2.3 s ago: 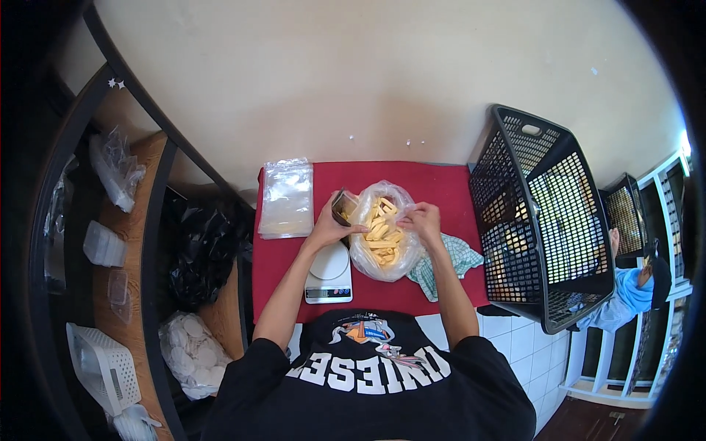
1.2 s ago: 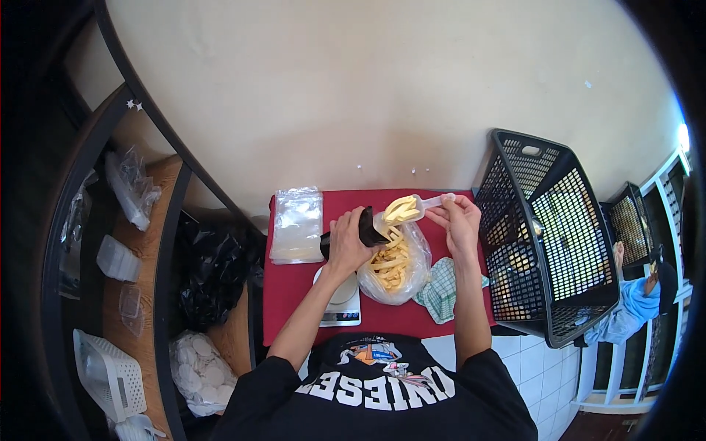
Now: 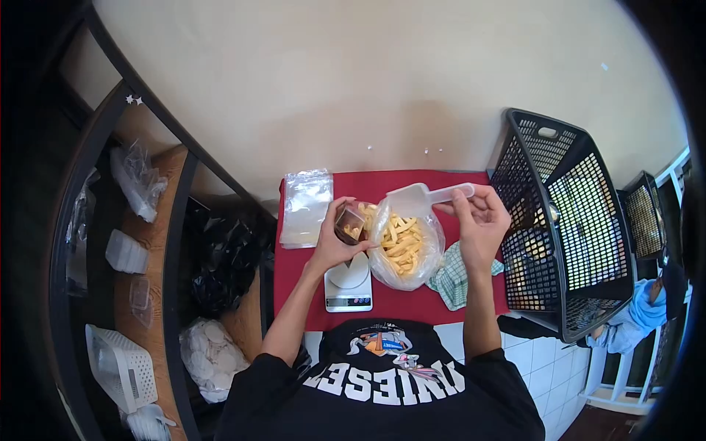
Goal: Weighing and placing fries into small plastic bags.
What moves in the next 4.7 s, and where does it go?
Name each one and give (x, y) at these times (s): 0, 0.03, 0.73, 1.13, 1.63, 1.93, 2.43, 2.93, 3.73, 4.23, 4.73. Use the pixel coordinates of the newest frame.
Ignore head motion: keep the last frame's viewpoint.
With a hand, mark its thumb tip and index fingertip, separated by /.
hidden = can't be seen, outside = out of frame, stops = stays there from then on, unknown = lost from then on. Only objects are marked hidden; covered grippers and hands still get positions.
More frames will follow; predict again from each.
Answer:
black pouch with clear front: (350, 225) (351, 226) (351, 234) (338, 223) (347, 216) (349, 214) (359, 210) (352, 190) (355, 187) (357, 192) (352, 195)
clear plastic scoop: (414, 200) (407, 203) (379, 225) (420, 212) (418, 228) (419, 229) (419, 230) (410, 231) (428, 192) (417, 199) (415, 200)
left hand: (373, 240)/(351, 199) (377, 244)/(353, 200) (372, 237)/(345, 210) (362, 225)/(330, 202) (367, 216)/(338, 198) (369, 215)/(340, 197) (380, 212)/(352, 192) (371, 192)/(343, 174) (377, 192)/(349, 169) (379, 197)/(352, 174) (373, 197)/(348, 178)
right hand: (454, 193)/(457, 190) (452, 195)/(455, 190) (404, 222)/(408, 218) (441, 202)/(441, 202) (433, 216)/(434, 222) (435, 220)/(435, 228) (438, 226)/(440, 232) (426, 227)/(429, 232) (442, 184)/(442, 184) (422, 197)/(424, 193) (430, 190)/(429, 193)

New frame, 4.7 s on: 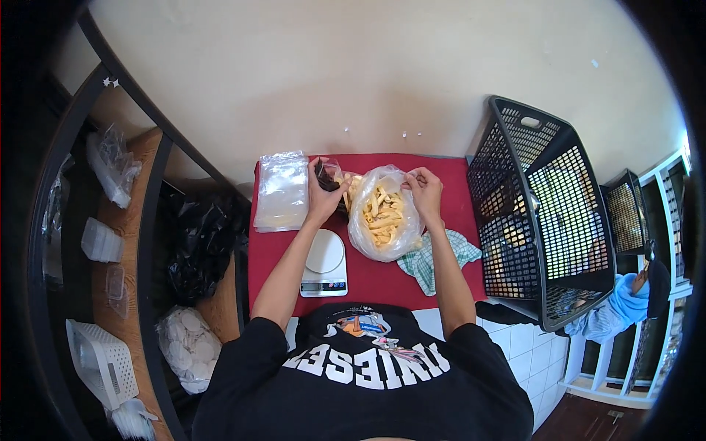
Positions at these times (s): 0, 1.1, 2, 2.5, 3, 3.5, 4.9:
black pouch with clear front: (329, 176) (333, 179) (332, 177) (314, 152) (329, 157) (335, 165) (338, 183)
clear plastic scoop: (394, 183) (388, 189) (386, 211) (384, 217) (380, 203) (377, 204) (378, 213)
left hand: (351, 178)/(326, 158) (352, 184)/(330, 162) (353, 183)/(331, 162) (334, 154)/(309, 135) (348, 163)/(330, 145) (352, 172)/(336, 149) (355, 185)/(331, 164)
right hand: (409, 173)/(408, 176) (409, 178)/(407, 181) (399, 206)/(399, 214) (392, 213)/(388, 220) (386, 201)/(386, 206) (383, 201)/(380, 205) (391, 210)/(386, 213)

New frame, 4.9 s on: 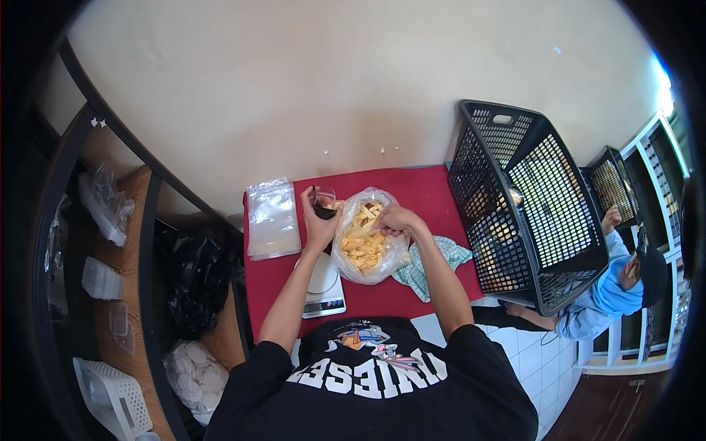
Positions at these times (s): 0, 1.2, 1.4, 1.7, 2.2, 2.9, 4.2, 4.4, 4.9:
black pouch with clear front: (324, 205) (338, 212) (356, 215) (346, 219) (339, 235) (338, 260) (339, 276) (339, 271) (330, 270)
clear plastic scoop: (366, 229) (370, 202) (372, 202) (361, 195) (361, 207) (347, 216) hidden hidden hidden
left hand: (341, 205)/(316, 187) (355, 222)/(336, 192) (380, 230)/(354, 191) (371, 233)/(345, 195) (365, 248)/(348, 208) (345, 258)/(370, 230) (351, 293)/(372, 256) (353, 288)/(371, 256) (349, 277)/(363, 248)
right hand: (379, 225)/(375, 228) (410, 187)/(407, 194) (385, 187)/(391, 190) (377, 179)/(380, 177) (382, 195)/(378, 189) (356, 188)/(353, 194) (364, 249)/(359, 243) (363, 246)/(361, 238) (350, 242)/(349, 241)

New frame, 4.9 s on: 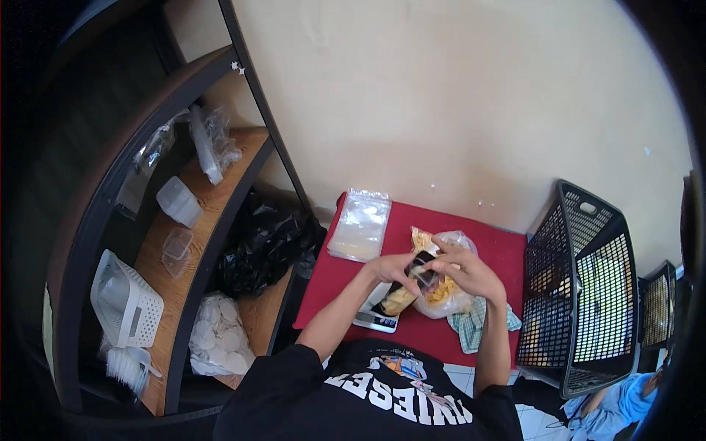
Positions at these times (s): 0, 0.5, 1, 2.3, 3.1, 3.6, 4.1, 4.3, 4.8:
black pouch with clear front: (404, 287) (393, 267) (382, 274) stops
green checkered cloth: (474, 325) (474, 325) (474, 325) (491, 330) (511, 335) (521, 323) (506, 306) (523, 312) (505, 320)
left hand: (417, 299)/(438, 279) (387, 291)/(402, 256) (368, 278)/(370, 270) (482, 334)/(482, 322) (512, 331)/(513, 327) (498, 307)/(505, 316) (491, 293)/(501, 304) (480, 332)/(482, 330) (386, 288)/(366, 241)
right hand: (433, 268)/(430, 268) (405, 276)/(400, 266) (389, 280)/(383, 271) (501, 338)/(504, 329) (526, 320)/(532, 306) (514, 306)/(515, 298) (496, 313)/(498, 304) (514, 314)/(523, 310) (419, 295)/(439, 261)

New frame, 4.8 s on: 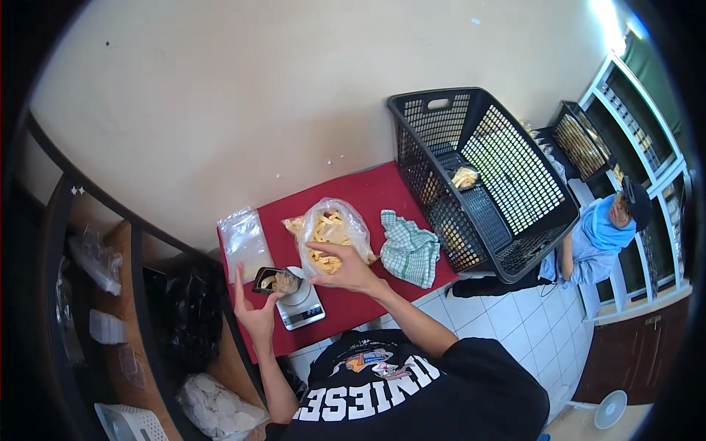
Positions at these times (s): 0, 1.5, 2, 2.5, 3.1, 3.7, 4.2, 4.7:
black pouch with clear front: (277, 282) (326, 299) (326, 305) (321, 309) (335, 312) (338, 308) (337, 307) (348, 297)
left hand: (282, 291)/(239, 266) (303, 273)/(312, 275) (315, 276)/(320, 274) (316, 278)/(320, 275) (322, 288)/(321, 288) (325, 290)/(324, 286) (333, 288)/(330, 284) (343, 277)/(341, 273)
right hand: (313, 279)/(310, 241) (326, 283)/(320, 266) (333, 293)/(329, 283) (334, 288)/(339, 282) (342, 286)/(340, 274) (348, 286)/(346, 274) (346, 287)/(343, 263) (353, 280)/(352, 256)

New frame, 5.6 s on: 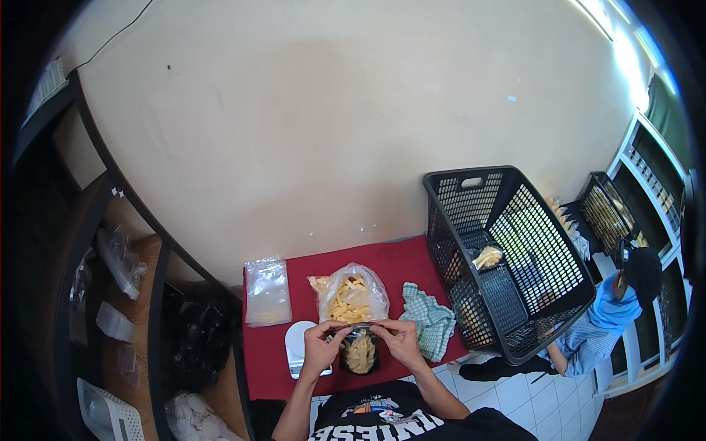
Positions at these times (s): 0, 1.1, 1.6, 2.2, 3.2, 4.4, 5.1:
black pouch with clear front: (360, 349) (493, 288) (500, 287) hidden hidden hidden hidden
clear zip bag: (267, 291) (265, 289) (274, 284) (345, 300) (320, 337) (306, 335) (305, 346)
left hand: (348, 330)/(348, 325) (282, 313)/(278, 307) (281, 305)/(282, 304) (363, 349)/(360, 346) (338, 346)/(336, 338) (335, 350)/(304, 314) (329, 349)/(313, 319)
right hand: (372, 329)/(370, 321) (511, 287)/(516, 280) (516, 285)/(526, 277) (366, 302)/(361, 299) (353, 340)/(357, 325) (354, 320)/(349, 311) (373, 300)/(377, 290)

